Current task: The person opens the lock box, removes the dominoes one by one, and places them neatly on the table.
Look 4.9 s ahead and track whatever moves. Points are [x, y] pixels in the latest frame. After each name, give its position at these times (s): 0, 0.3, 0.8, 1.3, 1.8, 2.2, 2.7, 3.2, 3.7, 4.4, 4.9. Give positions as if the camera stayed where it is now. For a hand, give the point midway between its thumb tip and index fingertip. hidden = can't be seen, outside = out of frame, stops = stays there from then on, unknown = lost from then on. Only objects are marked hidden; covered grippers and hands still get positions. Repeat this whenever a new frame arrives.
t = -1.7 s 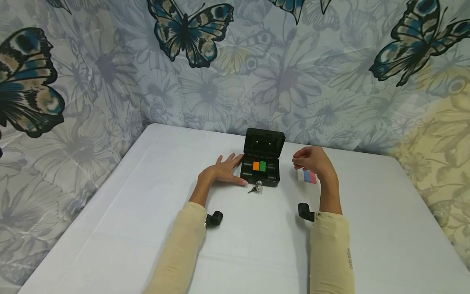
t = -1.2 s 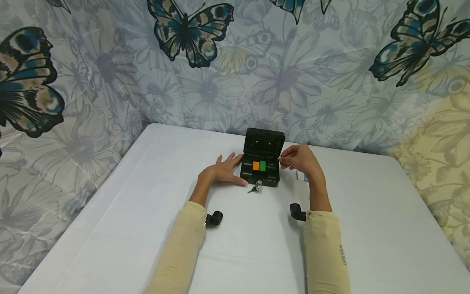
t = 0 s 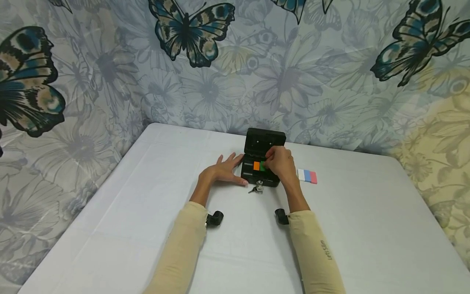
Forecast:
green domino: [263, 166] [262, 166] [261, 165] [257, 164] [259, 162] [261, 159] [265, 158] [276, 156] [290, 156] [314, 162] [323, 169]
right hand: [272, 161] [268, 162] [266, 163] [264, 162] [266, 160] [268, 157] [272, 156] [283, 153] [297, 152] [324, 157] [331, 165]

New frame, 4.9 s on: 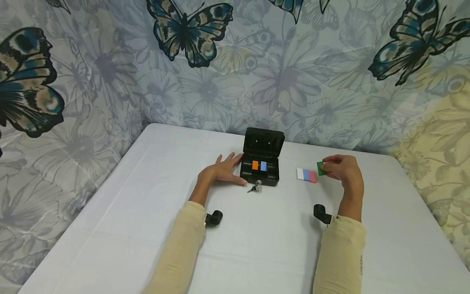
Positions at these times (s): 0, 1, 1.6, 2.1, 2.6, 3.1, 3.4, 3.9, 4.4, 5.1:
green domino: [322, 168] [319, 177] stops
right hand: [329, 164] [328, 174] [327, 174] [329, 172] [323, 163] [309, 158] [299, 156] [282, 156] [269, 158] [264, 161]

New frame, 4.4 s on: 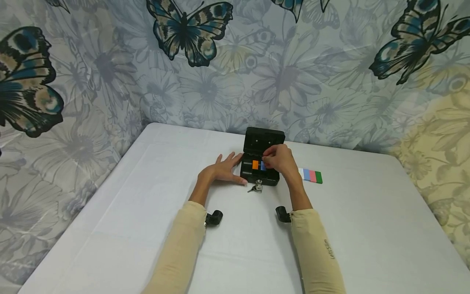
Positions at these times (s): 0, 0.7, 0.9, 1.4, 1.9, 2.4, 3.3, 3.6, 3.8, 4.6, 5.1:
orange domino: [256, 165] [256, 165] [255, 165] [255, 165] [254, 163] [255, 162] [257, 160] [258, 159] [260, 158] [278, 156] [297, 156]
right hand: [269, 157] [264, 160] [263, 160] [262, 158] [259, 160] [261, 161] [263, 155] [265, 154] [266, 153] [286, 153] [304, 152]

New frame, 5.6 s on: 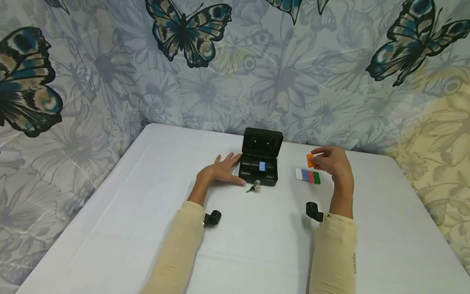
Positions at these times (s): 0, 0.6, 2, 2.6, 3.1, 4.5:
orange domino: [311, 160] [326, 172] [324, 179] stops
right hand: [319, 157] [334, 170] [332, 176] [328, 167] [313, 155] [271, 163]

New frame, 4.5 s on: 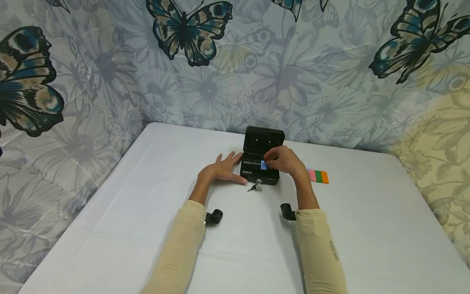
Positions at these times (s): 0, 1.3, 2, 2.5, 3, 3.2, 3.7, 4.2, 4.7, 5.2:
light blue domino: [264, 165] [255, 164] [255, 164] [255, 164] [254, 164] [255, 164] [254, 164] [254, 161] [255, 161] [259, 158]
right hand: [272, 162] [269, 155] [266, 159] [263, 160] [263, 159] [263, 159] [262, 160] [260, 160] [261, 159] [267, 155]

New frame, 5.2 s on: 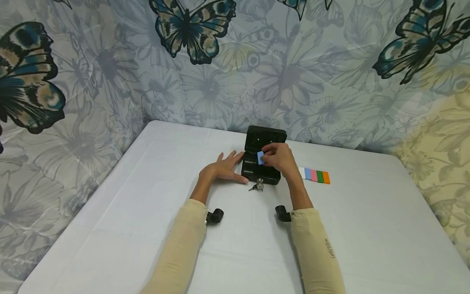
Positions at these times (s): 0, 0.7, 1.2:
light blue domino: [261, 158] [297, 157] [323, 164]
right hand: [269, 154] [305, 153] [330, 160]

